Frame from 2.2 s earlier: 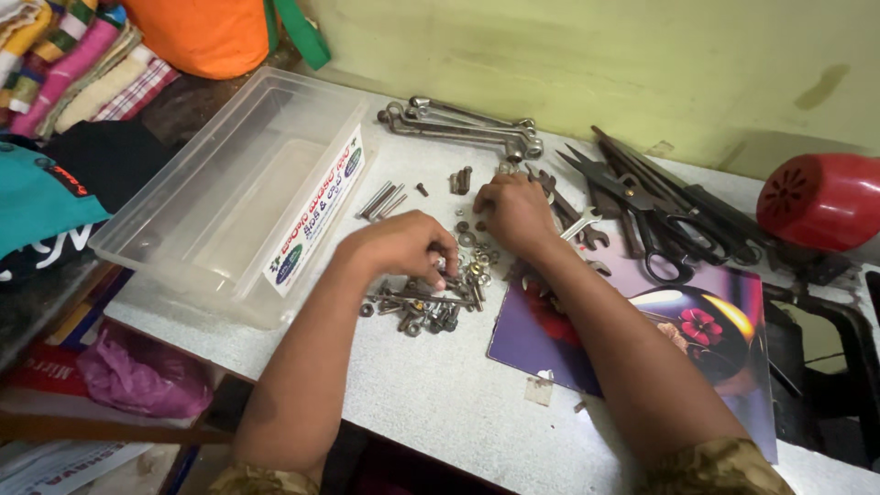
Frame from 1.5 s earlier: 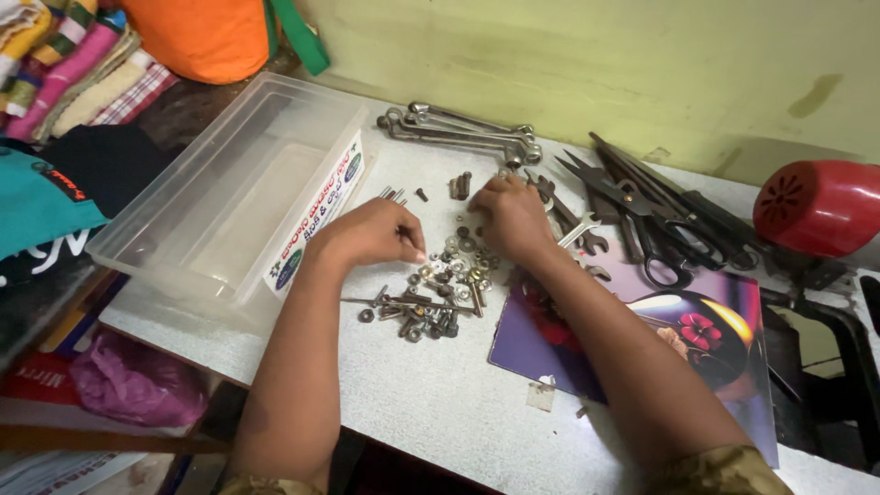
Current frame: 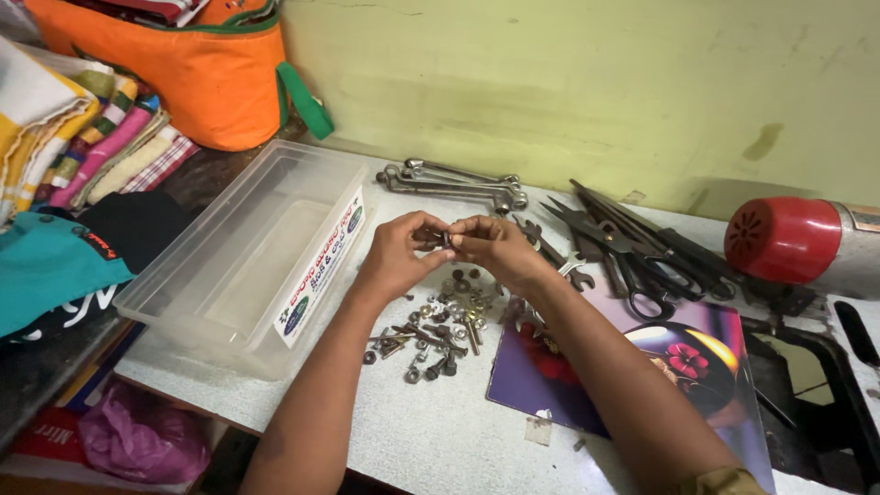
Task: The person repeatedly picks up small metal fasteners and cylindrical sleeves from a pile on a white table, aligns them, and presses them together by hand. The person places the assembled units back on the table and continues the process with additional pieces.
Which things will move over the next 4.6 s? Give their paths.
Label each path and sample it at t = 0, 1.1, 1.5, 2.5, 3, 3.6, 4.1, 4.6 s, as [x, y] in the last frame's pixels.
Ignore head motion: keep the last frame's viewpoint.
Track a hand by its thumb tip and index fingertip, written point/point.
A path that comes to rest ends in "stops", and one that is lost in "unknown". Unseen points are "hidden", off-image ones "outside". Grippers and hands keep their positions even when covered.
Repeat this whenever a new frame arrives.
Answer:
left hand: [450, 254]/[445, 230] [451, 254]/[446, 228] [452, 244]/[446, 223] [448, 239]/[443, 220] [450, 236]/[447, 217] [442, 218]/[450, 219] [448, 221]/[446, 218] [449, 225]/[450, 216]
right hand: [457, 239]/[454, 235] [465, 219]/[456, 251] [462, 224]/[458, 248] [457, 238]/[460, 220] [452, 230]/[452, 236] [460, 247]/[448, 235] [455, 237]/[453, 227] [457, 236]/[455, 224]

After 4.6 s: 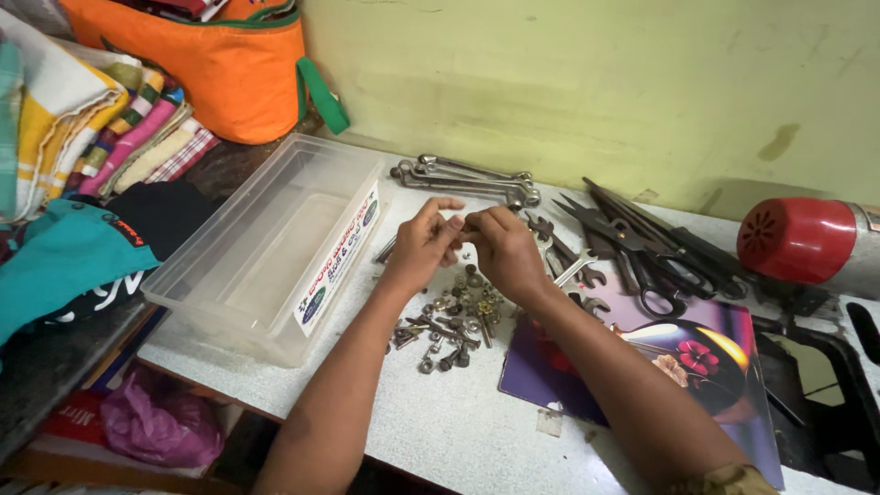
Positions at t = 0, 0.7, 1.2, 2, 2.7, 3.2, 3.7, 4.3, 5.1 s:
dark bolt with washer: hidden [460, 223] [464, 223] [464, 228] [486, 223] [492, 227] stops
dark cylindrical sleeve: hidden [446, 223] [441, 228] [428, 229] [437, 250] [435, 235] [424, 265] [432, 236] hidden
thin metal rod: hidden hidden hidden hidden [390, 328] [390, 328] [422, 290] [460, 243] [510, 214]
left hand: [460, 221]/[461, 213] [458, 234]/[467, 213] [459, 231]/[456, 222] [445, 240]/[443, 228] [441, 269]/[448, 248] [432, 262]/[434, 243] [436, 284]/[440, 272] [445, 255]/[447, 259] [512, 271]/[497, 267]
right hand: [469, 232]/[467, 220] [473, 231]/[470, 217] [469, 228]/[463, 209] [473, 229]/[471, 210] [491, 227]/[478, 201] [434, 360]/[414, 336] [454, 337]/[442, 332] [521, 232]/[530, 218] [511, 248]/[505, 251]

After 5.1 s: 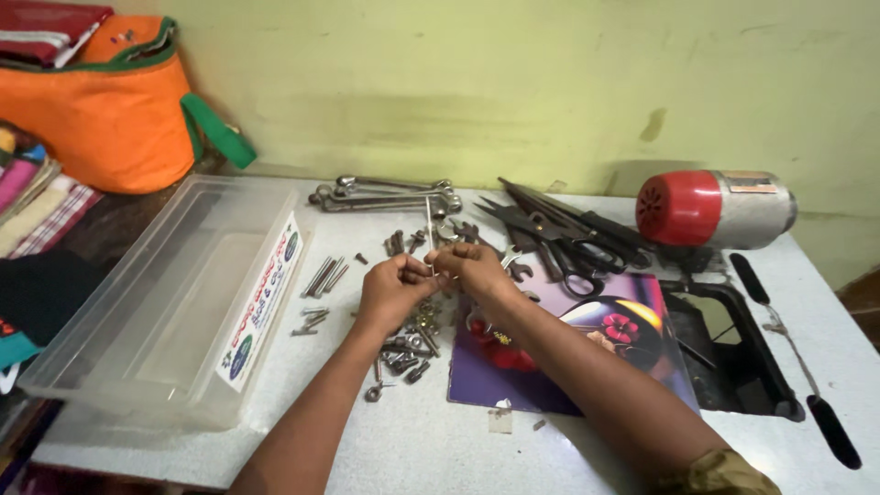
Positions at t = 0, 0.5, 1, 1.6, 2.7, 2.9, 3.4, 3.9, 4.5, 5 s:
dark cylindrical sleeve: hidden hidden [420, 283] [328, 283] hidden hidden hidden hidden hidden hidden
thin metal rod: [429, 227] [469, 239] hidden hidden [491, 246] stops
left hand: [442, 281]/[426, 280] [453, 297]/[448, 281] [432, 292]/[427, 276] [345, 302]/[349, 289] [311, 307]/[318, 283] [308, 304]/[316, 275] [358, 301]/[370, 287] [359, 272]/[358, 256] [358, 271]/[373, 255] [316, 298]/[307, 293]
right hand: [437, 259]/[432, 262] [480, 254]/[485, 251] [503, 263]/[507, 256] [476, 260]/[491, 250] [337, 401]/[329, 341] [318, 405]/[323, 352] [383, 314]/[380, 307] [385, 312]/[396, 285] [372, 317]/[384, 310] [388, 313]/[376, 307]

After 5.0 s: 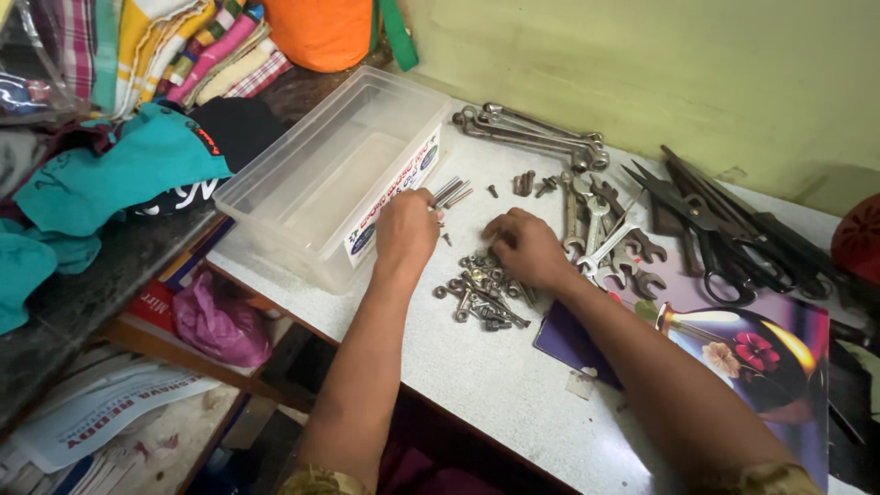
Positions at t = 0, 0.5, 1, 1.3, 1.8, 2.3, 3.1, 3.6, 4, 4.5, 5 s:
small dark screw: [491, 190] [491, 190] [491, 190] [491, 190] [469, 196] [447, 202] stops
left hand: [440, 211]/[433, 205] [455, 194]/[453, 193] [483, 181]/[482, 170] [473, 182]/[485, 176] [456, 197]/[454, 196] [423, 199]/[422, 196] [413, 213]/[410, 209] [404, 221]/[420, 204] [419, 220]/[424, 204] [426, 219]/[429, 205] [427, 224]/[433, 197]
right hand: [500, 246]/[490, 237] [505, 225]/[500, 211] [492, 210]/[502, 210] [530, 185]/[526, 187] [514, 204]/[510, 207] [505, 219]/[489, 217] [473, 247]/[440, 232] [485, 241]/[461, 243] [475, 241]/[452, 227] [477, 242]/[466, 233] [476, 243]/[464, 230]

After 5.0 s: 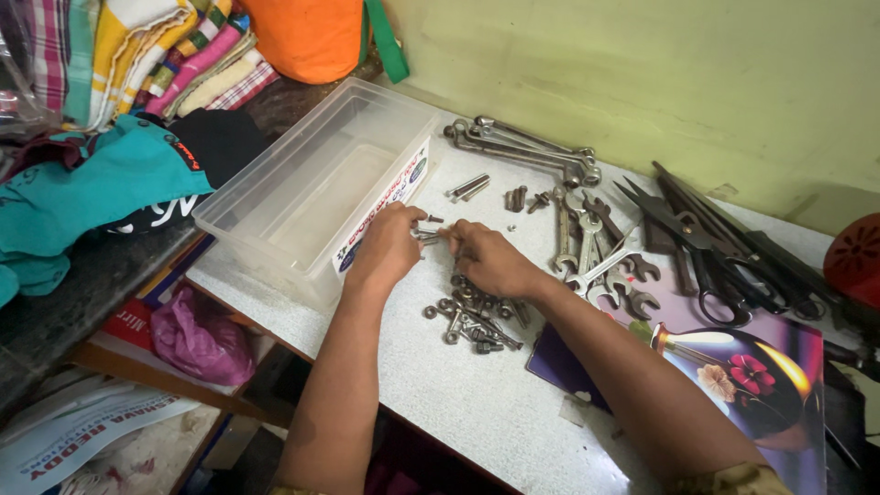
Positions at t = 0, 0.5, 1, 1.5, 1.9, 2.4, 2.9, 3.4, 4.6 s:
long brass-colored bolt: [517, 312] [517, 312] [517, 312] [517, 312] [517, 312] [517, 312] [517, 312] hidden [512, 253]
left hand: [418, 242]/[424, 215] [424, 238]/[424, 218] [428, 253]/[428, 228] [424, 249]/[426, 227] [423, 268]/[412, 248] [429, 279]/[435, 274] [501, 300]/[502, 286] [489, 288]/[501, 288] [486, 217]/[483, 213]
right hand: [468, 262]/[456, 250] [464, 258]/[454, 244] [466, 261]/[443, 236] [467, 265]/[442, 234] [485, 256]/[461, 243] [544, 231]/[537, 230] [513, 259]/[514, 254] [531, 251]/[516, 244] [506, 254]/[506, 242]

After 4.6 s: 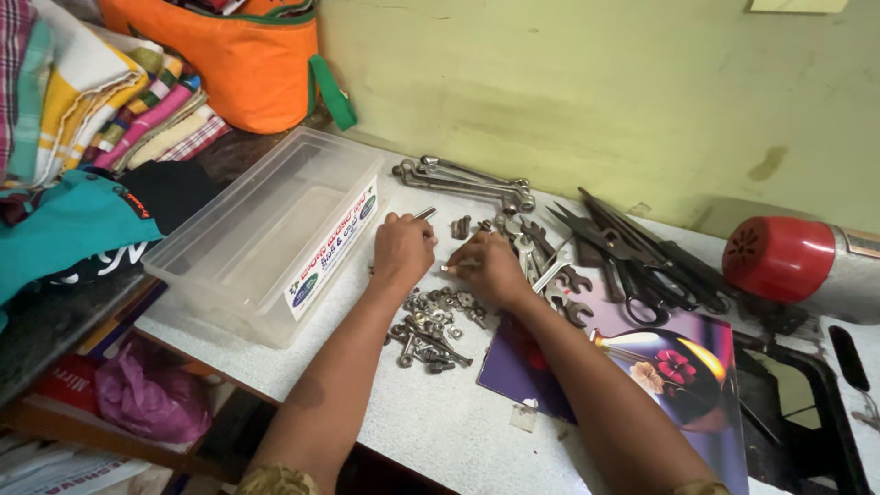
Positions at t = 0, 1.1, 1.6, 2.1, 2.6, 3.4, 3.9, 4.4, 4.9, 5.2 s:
long brass-colored bolt: [458, 268] [438, 264] [451, 241] [453, 239] [451, 236] [456, 230] [452, 231] [461, 232] [453, 231] [454, 232]
left hand: [435, 239]/[432, 236] [439, 277]/[434, 258] [449, 244]/[443, 234] [447, 234]/[444, 223] [438, 230]/[443, 222] [439, 224]/[442, 217] [436, 232]/[446, 221] [428, 232]/[443, 218] stops
right hand: [455, 271]/[454, 261] [451, 267]/[451, 260] [459, 231]/[455, 255] [459, 239]/[453, 237] [458, 230]/[450, 242] [465, 216]/[452, 237] [456, 220]/[449, 235] [457, 243]/[464, 222] [466, 240]/[467, 222] [454, 239]/[460, 219]

